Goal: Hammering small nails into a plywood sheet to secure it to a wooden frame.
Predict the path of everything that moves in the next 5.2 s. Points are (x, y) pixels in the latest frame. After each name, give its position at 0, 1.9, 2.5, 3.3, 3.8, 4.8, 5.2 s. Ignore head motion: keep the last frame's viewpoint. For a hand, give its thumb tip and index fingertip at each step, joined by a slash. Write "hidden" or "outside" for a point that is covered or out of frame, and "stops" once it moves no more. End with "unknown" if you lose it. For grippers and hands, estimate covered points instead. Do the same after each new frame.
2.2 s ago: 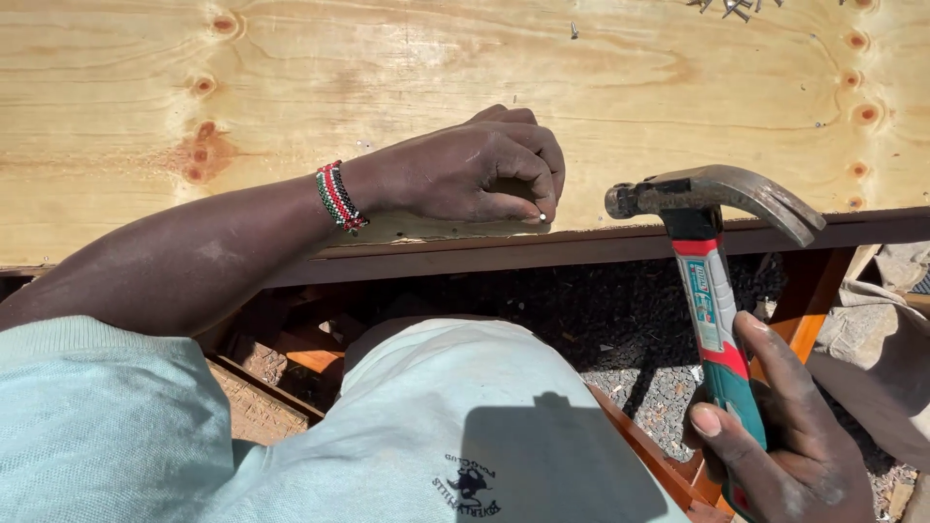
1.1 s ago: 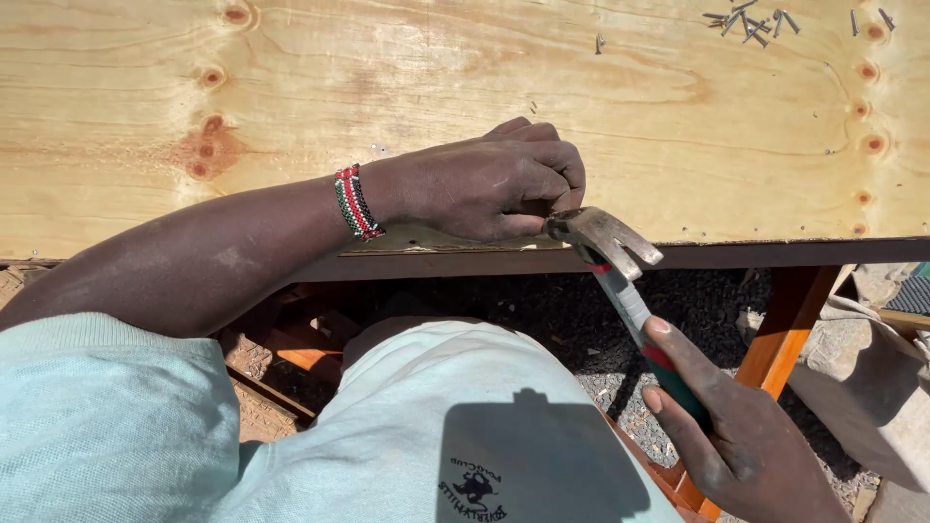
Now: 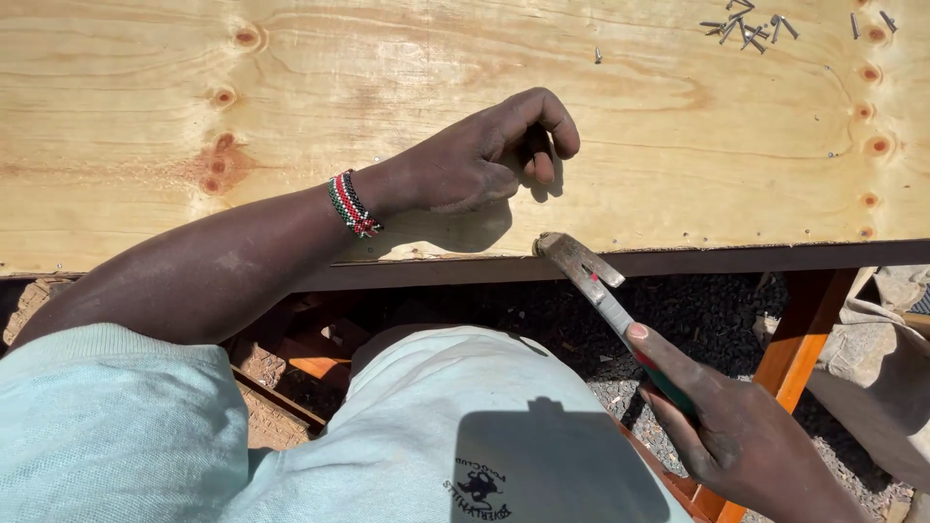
claw hammer with teal and red handle: (618, 320) (701, 286) (526, 178) (468, 188) (439, 239) (480, 201) (442, 246)
small steel nail: hidden hidden (230, 251) (310, 251) (308, 254) (304, 259) hidden
left hand: (497, 177)/(558, 155) (462, 151)/(452, 143) (230, 247)/(238, 243) (311, 250)/(307, 251) (310, 252)/(305, 258) (297, 278)/(248, 198) (285, 280)/(247, 192)
right hand: (649, 409)/(643, 313) (682, 371)/(724, 291) (571, 278)/(550, 166) (526, 285)/(493, 187) (538, 285)/(487, 212) (521, 303)/(478, 244) (521, 303)/(464, 235)

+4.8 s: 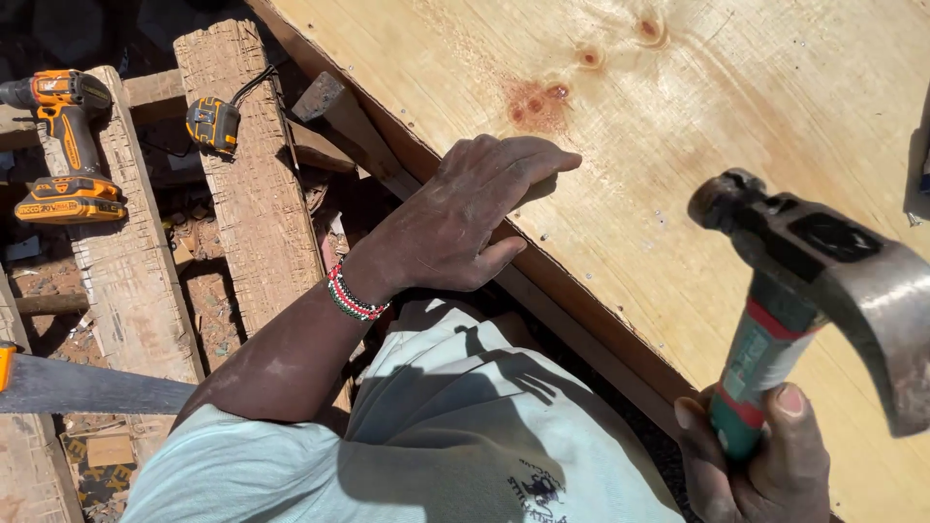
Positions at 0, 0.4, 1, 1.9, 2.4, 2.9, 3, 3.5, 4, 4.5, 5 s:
claw hammer with teal and red handle: (763, 341) (620, 309) outside outside outside outside outside outside outside outside outside
open cardboard screw box: hidden outside outside outside outside outside outside (911, 43) outside outside outside
small steel nail: (912, 319) (912, 319) (912, 319) (912, 319) (912, 319) (912, 319) (912, 319) (912, 319) (912, 319) (912, 319) outside
left hand: (506, 239)/(568, 165) (501, 234)/(573, 161) (830, 341)/(853, 320) outside (831, 211)/(858, 209) (911, 135)/(922, 148) outside (794, 63)/(806, 68) outside (842, 329)/(838, 334) outside
right hand: (690, 431)/(761, 386) (651, 413)/(648, 319) outside outside unknown

